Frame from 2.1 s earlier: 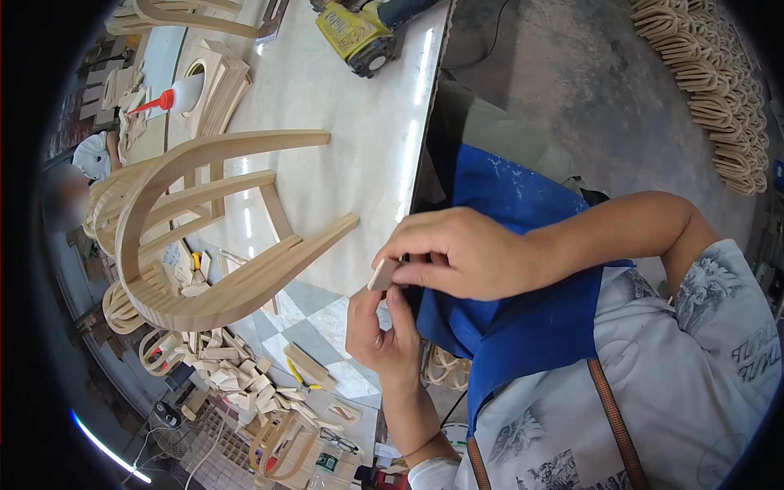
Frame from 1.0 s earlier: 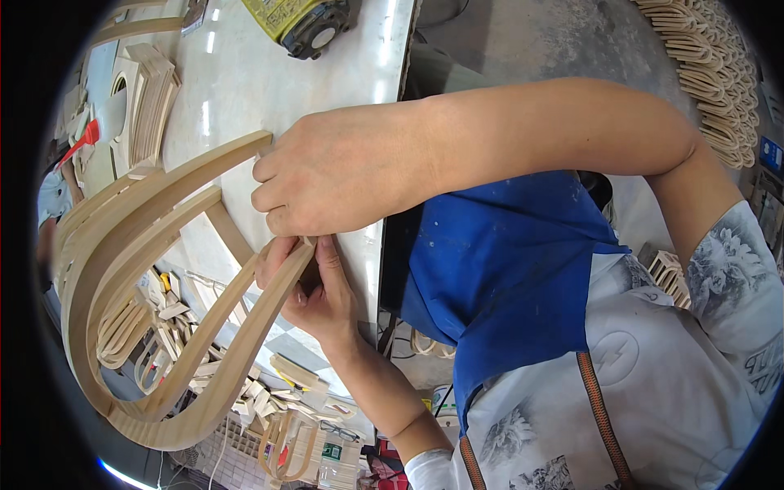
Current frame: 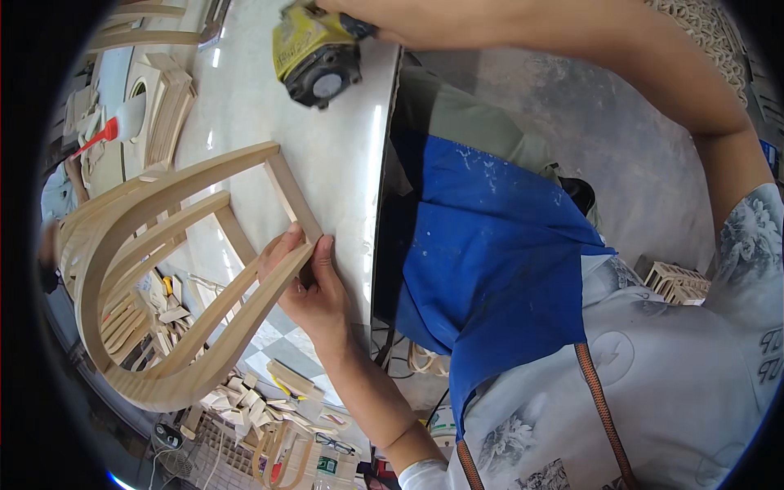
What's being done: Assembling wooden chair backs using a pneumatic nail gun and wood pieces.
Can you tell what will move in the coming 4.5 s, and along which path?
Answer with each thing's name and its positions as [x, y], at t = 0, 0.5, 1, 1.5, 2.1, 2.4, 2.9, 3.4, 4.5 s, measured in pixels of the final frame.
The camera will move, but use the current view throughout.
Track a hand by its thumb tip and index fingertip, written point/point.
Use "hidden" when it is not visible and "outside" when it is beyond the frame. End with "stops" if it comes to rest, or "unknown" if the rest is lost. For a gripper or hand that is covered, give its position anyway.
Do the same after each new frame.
bentwood arched frame: [172, 269] [173, 271] [175, 275] [173, 276] [170, 269] [170, 273] [182, 270] stops
yellow pneumatic nail gun: [318, 51] [398, 167] [391, 169] [394, 168] [374, 94] [347, 140] [347, 160] [374, 165] [370, 173]
left hand: [320, 239]/[289, 226] [319, 238]/[288, 225] [315, 241]/[286, 227] [314, 244]/[286, 230] [303, 259]/[287, 232] [256, 243]/[243, 215] [270, 180]/[247, 152] [269, 185]/[255, 163] [261, 191]/[252, 171]
right hand: [369, 2]/outside [390, 215]/[400, 228] [380, 209]/[383, 226] [386, 209]/[390, 234] [396, 160]/[429, 160] [374, 83]/[376, 72] [369, 111]/[368, 95] [395, 116]/[395, 102] [388, 110]/[386, 102]

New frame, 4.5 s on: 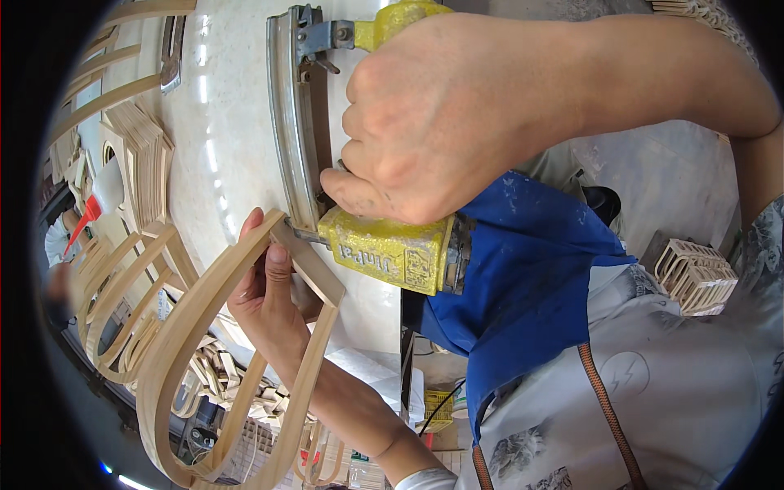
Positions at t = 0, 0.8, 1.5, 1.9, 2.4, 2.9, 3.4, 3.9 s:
bentwood arched frame: [220, 355] [225, 363] [208, 381] [179, 348] [187, 348] [197, 355] [209, 356] [208, 364]
short wooden slat: [309, 263] [312, 270] [307, 294] [302, 304] [269, 329] [262, 315] [254, 299] [256, 302]
yellow pneumatic nail gun: [386, 233] [383, 222] [278, 129] stops
short wooden slat: hidden hidden hidden [262, 319] [338, 349] [323, 236] [306, 239] [302, 252]
left hand: [270, 242]/[257, 216] [276, 242]/[254, 214] [320, 358]/[289, 352] [276, 330]/[256, 327] [334, 364]/[330, 355] [305, 305]/[281, 307] [343, 279]/[307, 276] [345, 278]/[320, 272]
right hand: [397, 154]/[394, 145] [382, 152]/[369, 137] [252, 235]/[220, 199] [266, 269]/[267, 231] [374, 340]/[357, 314] [363, 282]/[358, 279] [334, 263]/[323, 262] [329, 279]/[321, 275]

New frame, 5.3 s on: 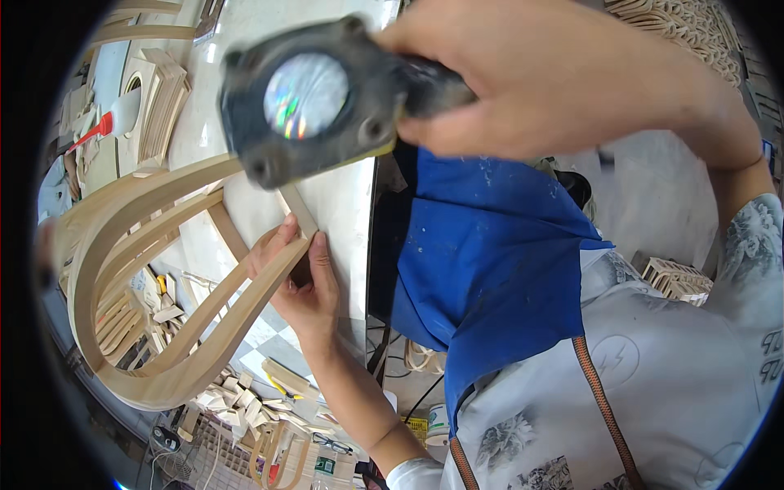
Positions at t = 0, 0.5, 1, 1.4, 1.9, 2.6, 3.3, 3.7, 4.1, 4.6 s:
bentwood arched frame: [165, 276] [173, 270] [170, 269] [169, 269] [167, 266] [171, 276] [183, 271] [183, 268] [181, 268] [181, 277]
yellow pneumatic nail gun: [325, 100] [392, 156] [389, 161] [390, 163] [388, 159] [351, 143] [363, 163] [362, 166] stops
short wooden slat: [298, 211] [287, 191] [285, 186] [284, 189] [283, 190] [289, 200] [286, 218] stops
left hand: [316, 238]/[289, 218] [319, 235]/[291, 216] [317, 234]/[292, 215] [317, 234]/[291, 217] [315, 236]/[287, 218] [244, 214]/[218, 187] [249, 187]/[241, 169] stops
right hand: [429, 119]/[417, 93] [379, 199]/[377, 212] [379, 201]/[381, 216] [384, 199]/[383, 220] [385, 199]/[390, 217] [377, 92]/[375, 87] [398, 118]/[401, 119] [390, 117]/[395, 118] [389, 120]/[387, 116] [382, 124]/[375, 114]

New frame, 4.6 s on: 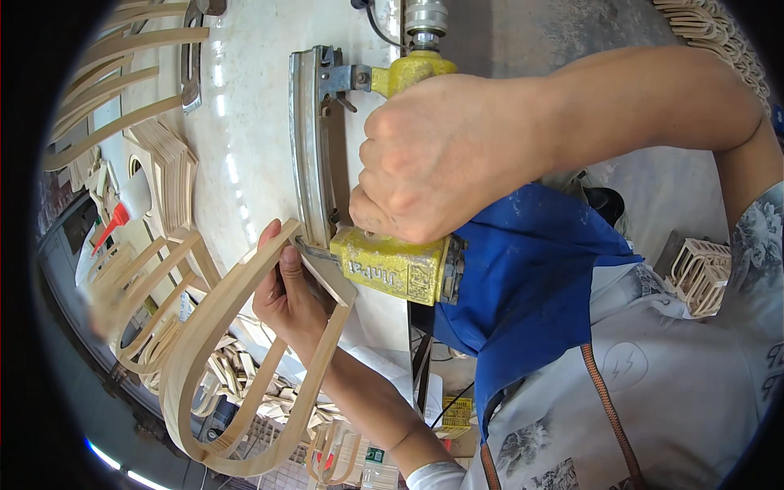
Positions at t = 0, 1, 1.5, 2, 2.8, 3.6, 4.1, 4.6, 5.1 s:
bentwood arched frame: [241, 349] [230, 339] [182, 301] [166, 317] stops
yellow pneumatic nail gun: [390, 247] [276, 142] stops
short wooden slat: [326, 271] [324, 272] [245, 267] [226, 267] [226, 267] hidden hidden hidden hidden
bentwood arched frame: [122, 80] [122, 80] [122, 80] [122, 80] hidden [231, 368] [231, 368] [235, 362] [238, 365]
short wooden slat: hidden hidden hidden [269, 319] [392, 360] [394, 324] [348, 302] [344, 280] [344, 286]
left hand: [287, 246]/[274, 224] [330, 342]/[308, 337] [287, 325]/[264, 327] [280, 331]/[272, 328] [389, 366]/[384, 365] [391, 334]/[386, 332] [369, 313]/[339, 318] [356, 286]/[329, 282] [355, 289]/[326, 282]
right hand: [403, 185]/[394, 177] [293, 239]/[260, 218] [218, 240]/[218, 221] [139, 141]/[124, 109] [107, 97]/[136, 70] [400, 335]/[360, 313] [374, 281]/[357, 278] [350, 266]/[338, 266] [349, 272]/[337, 270]

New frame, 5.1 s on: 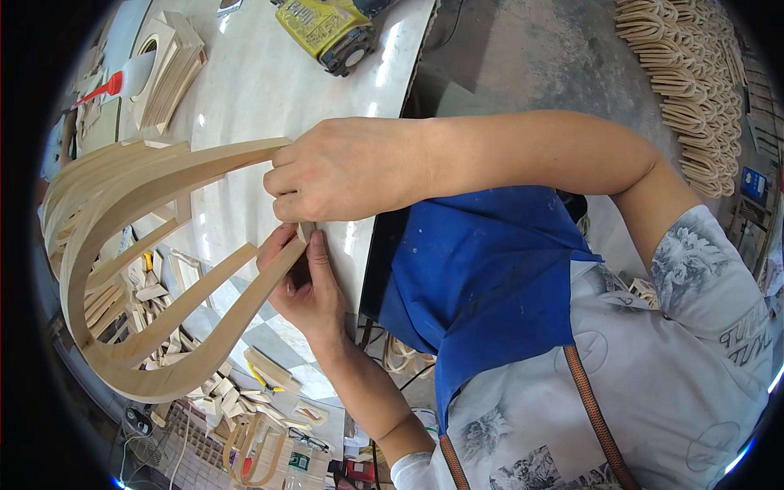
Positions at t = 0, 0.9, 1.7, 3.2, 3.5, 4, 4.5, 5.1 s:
yellow pneumatic nail gun: [328, 28] [328, 28] [377, 94] [397, 182] [397, 181] [399, 181] [395, 180] [375, 144]
short wooden slat: [304, 227] [298, 195] stops
left hand: [313, 237]/[284, 222] [314, 236]/[290, 219] [313, 235]/[291, 216] [313, 235]/[290, 215] [312, 234]/[288, 214] [311, 236]/[287, 215] [311, 236]/[289, 217] [263, 244]/[247, 209]
right hand: [316, 207]/[304, 202] [335, 145]/[298, 145] [439, 154]/[439, 132] [388, 222]/[395, 231] [388, 219]/[388, 232] [394, 221]/[383, 235] [392, 219]/[386, 235] [423, 100]/[413, 87]

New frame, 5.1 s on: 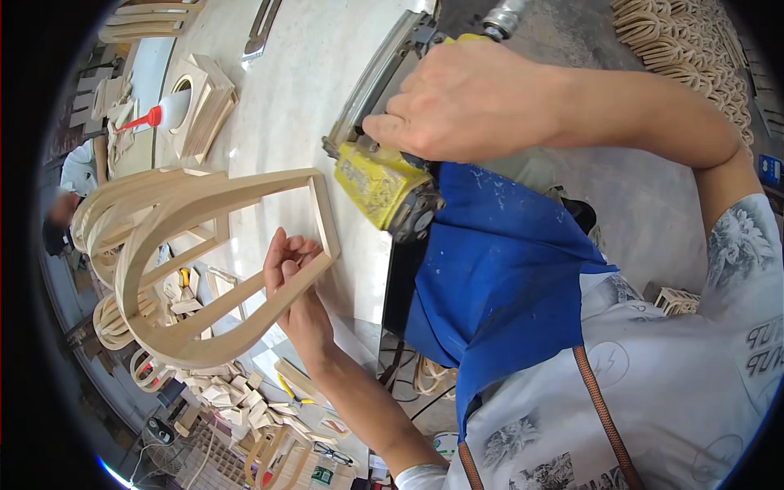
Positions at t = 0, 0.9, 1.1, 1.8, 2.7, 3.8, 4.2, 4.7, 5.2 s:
yellow pneumatic nail gun: [386, 171] [394, 189] [394, 193] [428, 199] [451, 163] [467, 102] [469, 113] [457, 117] [460, 120]
bentwood arched frame: [208, 263] [226, 229] [228, 227] [199, 271] stops
left hand: [294, 261]/[280, 231] [308, 206]/[296, 182] [305, 204]/[294, 180] [297, 344]/[295, 309] [470, 254]/[505, 242] [330, 419]/[325, 421] [342, 423]/[338, 424] [341, 432]/[337, 433] [336, 436]/[336, 439]
right hand: [424, 131]/[415, 120] [422, 155]/[423, 145] [423, 155]/[423, 144] [457, 217]/[421, 181] [455, 161]/[458, 174] [479, 82]/[465, 103] [481, 88]/[469, 111] [472, 102]/[464, 115] [472, 110]/[464, 126]

